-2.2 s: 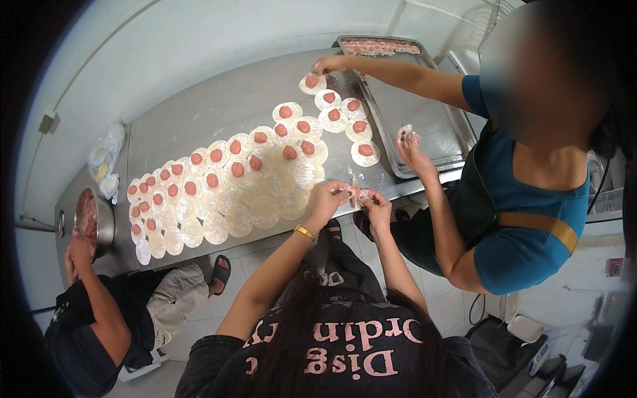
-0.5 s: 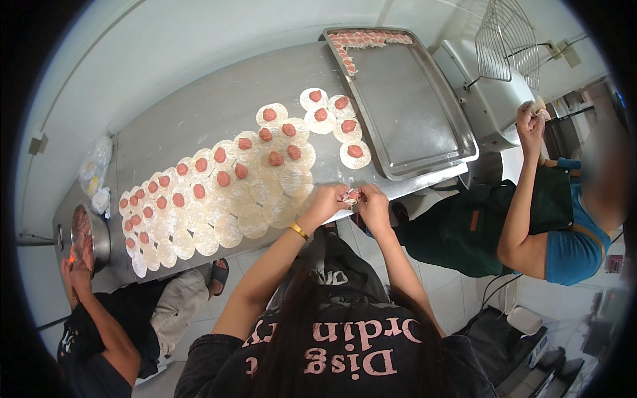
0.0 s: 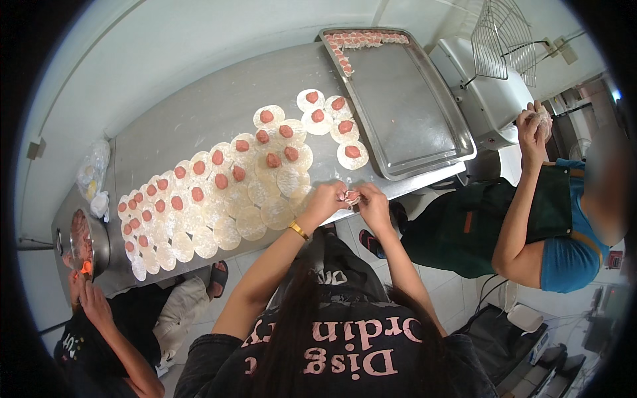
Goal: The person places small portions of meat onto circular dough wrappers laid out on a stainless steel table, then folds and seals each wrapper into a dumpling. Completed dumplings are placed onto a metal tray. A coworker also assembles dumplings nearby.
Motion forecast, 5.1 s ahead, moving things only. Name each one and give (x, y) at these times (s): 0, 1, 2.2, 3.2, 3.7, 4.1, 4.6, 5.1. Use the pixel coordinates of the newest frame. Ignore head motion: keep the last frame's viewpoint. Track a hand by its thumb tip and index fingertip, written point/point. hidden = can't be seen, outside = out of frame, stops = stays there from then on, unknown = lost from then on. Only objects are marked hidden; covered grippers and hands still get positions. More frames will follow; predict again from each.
meat dumpling: (351, 197) (357, 194) (358, 194) (357, 190) (359, 190) (364, 173) (387, 60) (385, 50)
left hand: (348, 203)/(343, 192) (356, 202)/(350, 191) (354, 198)/(351, 186) (350, 196)/(347, 185) (348, 194)/(348, 187) (343, 184)/(345, 174) (236, 211)/(235, 204) (239, 211)/(235, 207)
right hand: (360, 199)/(356, 190) (364, 199)/(361, 185) (363, 201)/(361, 186) (364, 195)/(362, 179) (359, 197)/(363, 180) (365, 178)/(367, 167) (388, 61)/(391, 60) (383, 51)/(386, 46)

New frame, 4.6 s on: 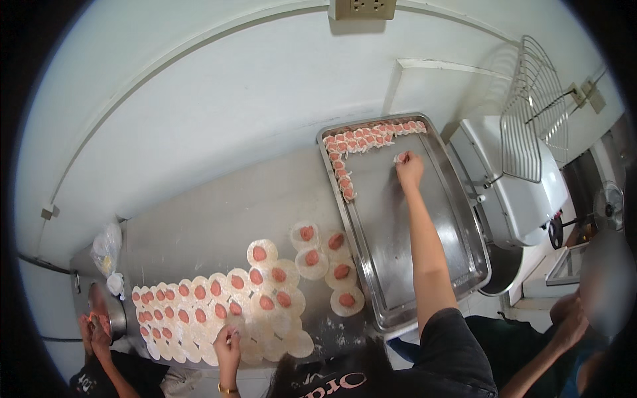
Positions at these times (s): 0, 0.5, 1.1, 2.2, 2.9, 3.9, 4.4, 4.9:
meat dumpling: (400, 158) (399, 140) (399, 142) hidden hidden hidden hidden hidden
dumpling wrapper with meat: (261, 254) (261, 254) (261, 254) (261, 254) (271, 236) (335, 338) (337, 339) (334, 344)
left hand: (236, 336)/(235, 328) (237, 339)/(234, 333) (245, 340)/(241, 333) (248, 353)/(244, 347) (232, 370)/(231, 363) (328, 327)/(332, 317) (335, 331)/(335, 324) (331, 339)/(330, 328)
right hand: (402, 160)/(404, 159) (397, 142)/(400, 135) (395, 145)/(399, 140) (337, 168)/(334, 162) (287, 219)/(286, 214) (357, 326)/(358, 316) (351, 331)/(353, 319) (349, 333)/(350, 322)

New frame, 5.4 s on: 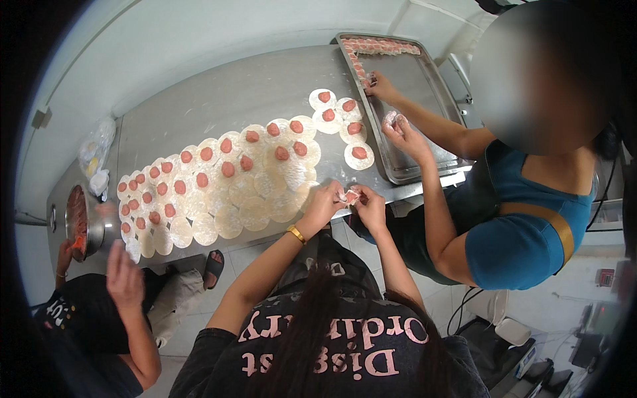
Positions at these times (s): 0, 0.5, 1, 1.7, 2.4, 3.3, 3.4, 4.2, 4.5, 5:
dumpling wrapper with meat: (351, 196) (352, 199) (353, 199) (352, 200) (355, 199) (349, 203) (350, 201) (411, 70) (406, 57) (402, 60)
left hand: (347, 203)/(341, 195) (349, 208)/(343, 199) (348, 206)/(344, 195) (351, 206)/(346, 193) (351, 204)/(347, 191) (341, 205)/(338, 198) (341, 204)/(338, 197) (224, 206)/(222, 199) (219, 245)/(211, 239) (237, 226)/(233, 221)
right hand: (356, 202)/(355, 188) (360, 203)/(355, 191) (363, 204)/(359, 194) (361, 205)/(359, 192) (359, 205)/(358, 191) (356, 211)/(349, 195) (355, 211)/(348, 195) (407, 75)/(410, 76) (402, 61)/(405, 62) (396, 65)/(399, 60)

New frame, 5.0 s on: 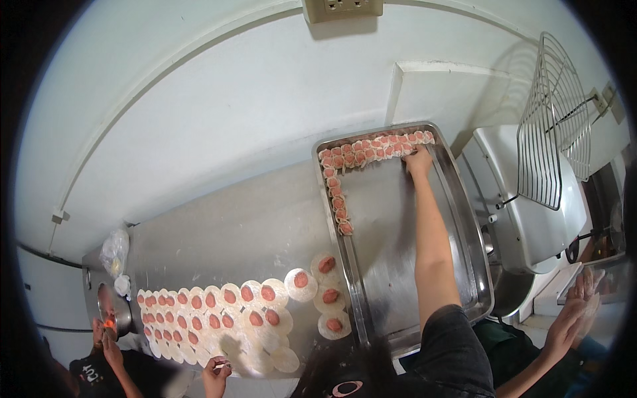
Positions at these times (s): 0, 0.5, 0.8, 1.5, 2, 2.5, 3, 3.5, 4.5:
dumpling wrapper with meat: (141, 298) (141, 298) (141, 298) (141, 298) (141, 298) (141, 298) (141, 298) (176, 265) (282, 254)
dumpling wrapper with meat: (148, 300) (148, 300) (148, 300) (148, 300) (156, 289) (230, 210) (314, 210) (307, 215) (307, 215)
dumpling wrapper with meat: (153, 299) (153, 299) (153, 299) (153, 299) (161, 285) (238, 227) (315, 232) (306, 241) (306, 241)
left hand: (226, 367)/(224, 361) (227, 367)/(225, 361) (235, 377)/(231, 371) outside outside outside (240, 394)/(237, 390) outside (235, 395)/(233, 392)
right hand: (407, 156)/(412, 148) (411, 153)/(414, 145) (418, 151)/(423, 145) (164, 274)/(153, 271) (164, 276)/(158, 276) (258, 213)/(250, 207) (328, 224)/(329, 214) (196, 256)/(188, 252) (215, 265)/(203, 260)

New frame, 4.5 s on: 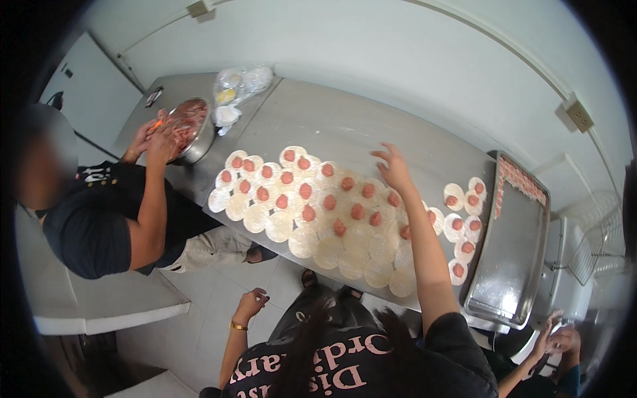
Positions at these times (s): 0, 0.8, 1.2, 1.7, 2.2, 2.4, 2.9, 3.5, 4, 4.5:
dumpling wrapper with meat: (291, 155) (366, 138) (424, 162) (442, 168) stops
dumpling wrapper with meat: (306, 164) (376, 154) (429, 181) (443, 186) stops
pair of wrappers with meat: (337, 176) (337, 176) (337, 176) (337, 176) (349, 164) (378, 143) (468, 164) (476, 172) stops
left hand: (267, 299)/(264, 294) (261, 317)/(256, 314) (266, 309)/(262, 305) (271, 312)/(266, 308) (267, 323)/(263, 319) (264, 327)/(259, 324) (256, 326)/(251, 323) (264, 318)/(259, 313) (267, 327)/(262, 323) (270, 322)/(265, 317)
right hand: (382, 166)/(375, 154) (389, 156)/(381, 144) (438, 182)/(434, 171) (409, 173)/(404, 160) (365, 163)/(357, 154) (393, 143)/(390, 138) (473, 166)/(477, 167) (443, 187)/(439, 171) (454, 181)/(451, 170) (466, 201)/(462, 194)

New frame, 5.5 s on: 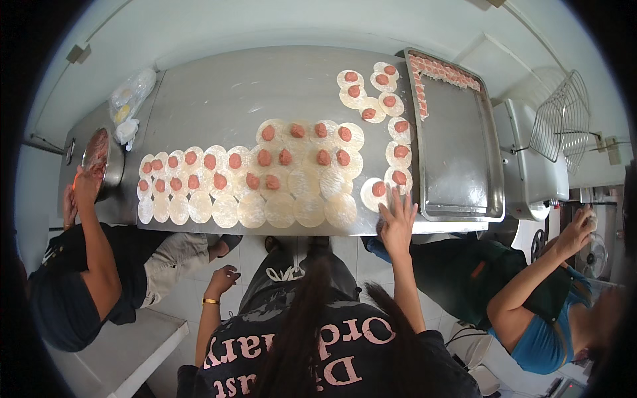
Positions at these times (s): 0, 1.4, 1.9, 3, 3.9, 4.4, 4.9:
dumpling wrapper with meat: (350, 79) (350, 79) (350, 79) (350, 79) (350, 79) (350, 79) (372, 131)
dumpling wrapper with meat: (353, 95) (353, 95) (353, 95) (370, 113) (378, 163) stops
dumpling wrapper with meat: (376, 193) hidden hidden (397, 210) stops
left hand: (238, 276)/(235, 271) (247, 267)/(244, 264) (246, 267)/(242, 264) (242, 299)/(238, 297) (244, 278)/(239, 274) stops
right hand: (389, 217)/(383, 207) (387, 216)/(381, 203) (382, 204)/(379, 194) (388, 117)/(376, 101) (406, 153)/(401, 140) (395, 160)/(389, 154) (384, 155)/(378, 142)

